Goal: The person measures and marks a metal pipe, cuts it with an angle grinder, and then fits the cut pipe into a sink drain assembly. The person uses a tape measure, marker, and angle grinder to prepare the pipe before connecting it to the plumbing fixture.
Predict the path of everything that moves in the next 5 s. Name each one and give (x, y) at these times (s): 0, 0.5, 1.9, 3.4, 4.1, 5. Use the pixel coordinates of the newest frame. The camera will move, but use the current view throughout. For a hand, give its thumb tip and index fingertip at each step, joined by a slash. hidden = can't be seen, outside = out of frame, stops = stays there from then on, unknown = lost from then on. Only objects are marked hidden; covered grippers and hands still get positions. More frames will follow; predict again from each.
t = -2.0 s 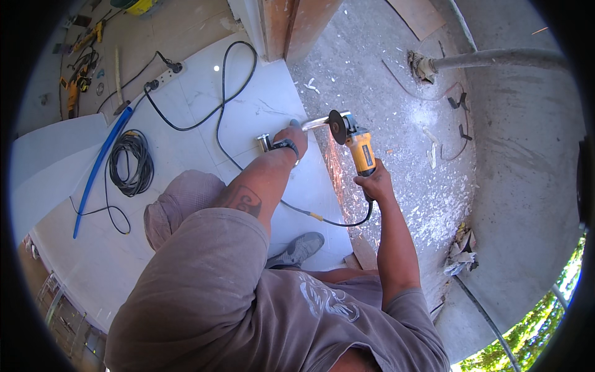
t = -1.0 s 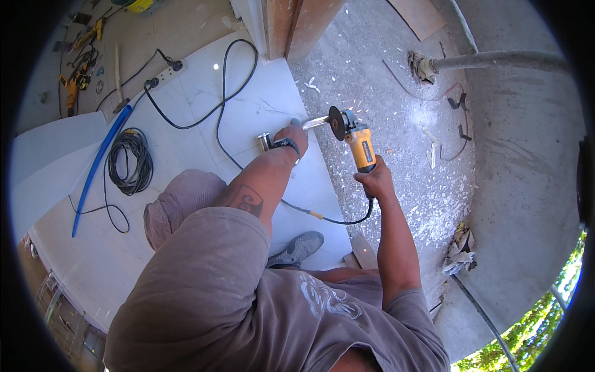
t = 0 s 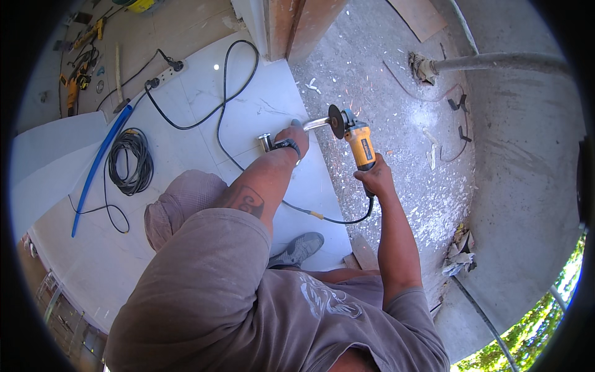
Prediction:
yellow angle grinder: (358, 140) (357, 141) (356, 150) stops
right hand: (357, 174)/(370, 161) (356, 174)/(369, 162) (356, 182)/(368, 170) (353, 187)/(366, 175) (351, 184)/(365, 173) (351, 183)/(364, 171)

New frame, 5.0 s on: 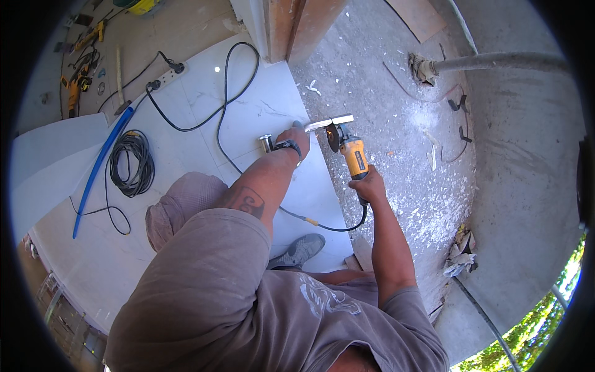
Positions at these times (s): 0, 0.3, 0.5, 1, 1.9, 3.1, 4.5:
yellow angle grinder: (353, 152) (362, 150) (374, 154) (388, 174) (377, 169) (360, 154) (358, 154)
curved chrome drain pipe: (299, 131) (300, 131) (301, 129) (295, 129) (290, 124) (287, 122) (286, 122)
left hand: (306, 135)/(297, 132) (304, 134)/(298, 131) (305, 133)/(296, 130) (291, 167)/(286, 149) (291, 133)/(293, 116) (299, 136)/(298, 121) (300, 137)/(298, 121)
right hand: (352, 184)/(365, 172) (356, 183)/(370, 171) (364, 186)/(380, 174) (370, 203)/(383, 195) (365, 202)/(378, 191) (357, 186)/(370, 173) (357, 188)/(370, 174)

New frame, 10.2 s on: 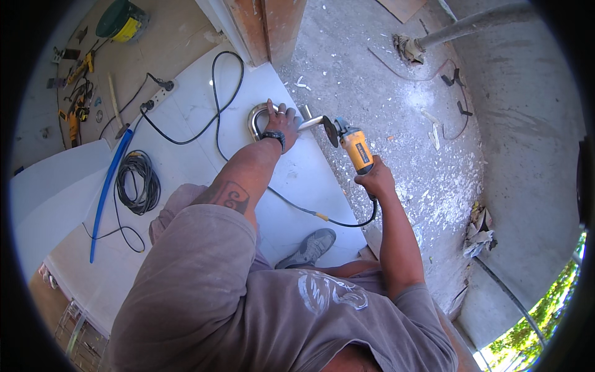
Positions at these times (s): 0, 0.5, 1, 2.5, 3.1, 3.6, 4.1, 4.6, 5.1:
yellow angle grinder: (354, 146) (392, 153) (430, 172) (414, 160) (364, 147) (364, 148) (370, 166) (325, 157) (232, 161)
curved chrome drain pipe: (276, 119) (282, 120) (286, 122) (286, 122) (286, 122) (286, 122) (280, 119) (235, 109) (44, 226)
left hand: (297, 133)/(293, 118) (305, 138)/(304, 118) (367, 194)/(364, 174) (354, 161)/(343, 160) (341, 157)/(333, 157) (351, 160)/(343, 155) (291, 133)/(290, 118) (246, 113)/(241, 104) (58, 200)/(57, 191)
right hand: (359, 179)/(371, 165) (366, 174)/(375, 168) (386, 156)/(381, 156) (367, 155)/(369, 153) (318, 163)/(329, 152) (323, 178)/(338, 160) (341, 182)/(349, 179) (312, 180)/(324, 173) (266, 180)/(271, 159)

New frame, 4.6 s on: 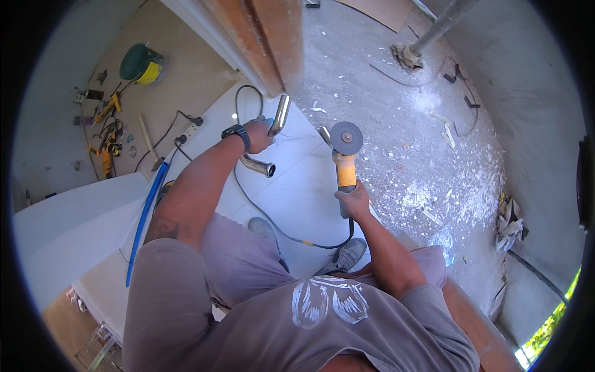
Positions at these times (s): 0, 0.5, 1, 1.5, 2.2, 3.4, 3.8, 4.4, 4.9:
yellow angle grinder: (346, 170) (265, 181) (161, 236) (178, 257) (180, 263) (176, 266) (176, 266) hidden hidden
curved chrome drain pipe: (262, 138) (95, 236) (102, 298) (154, 302) (177, 303) hidden hidden hidden hidden
left hand: (271, 140)/(266, 133) (108, 216)/(106, 210) (125, 264)/(132, 255) (181, 274)/(182, 274) (204, 276)/(204, 279) outside unknown
right hand: (338, 194)/(349, 186) (296, 197)/(299, 178) (227, 216)/(231, 193) (218, 233)/(212, 221) (216, 239)/(203, 233) (90, 44)/(114, 17) (131, 23)/(153, 6) (125, 24)/(143, 18) (108, 14)/(119, 9)

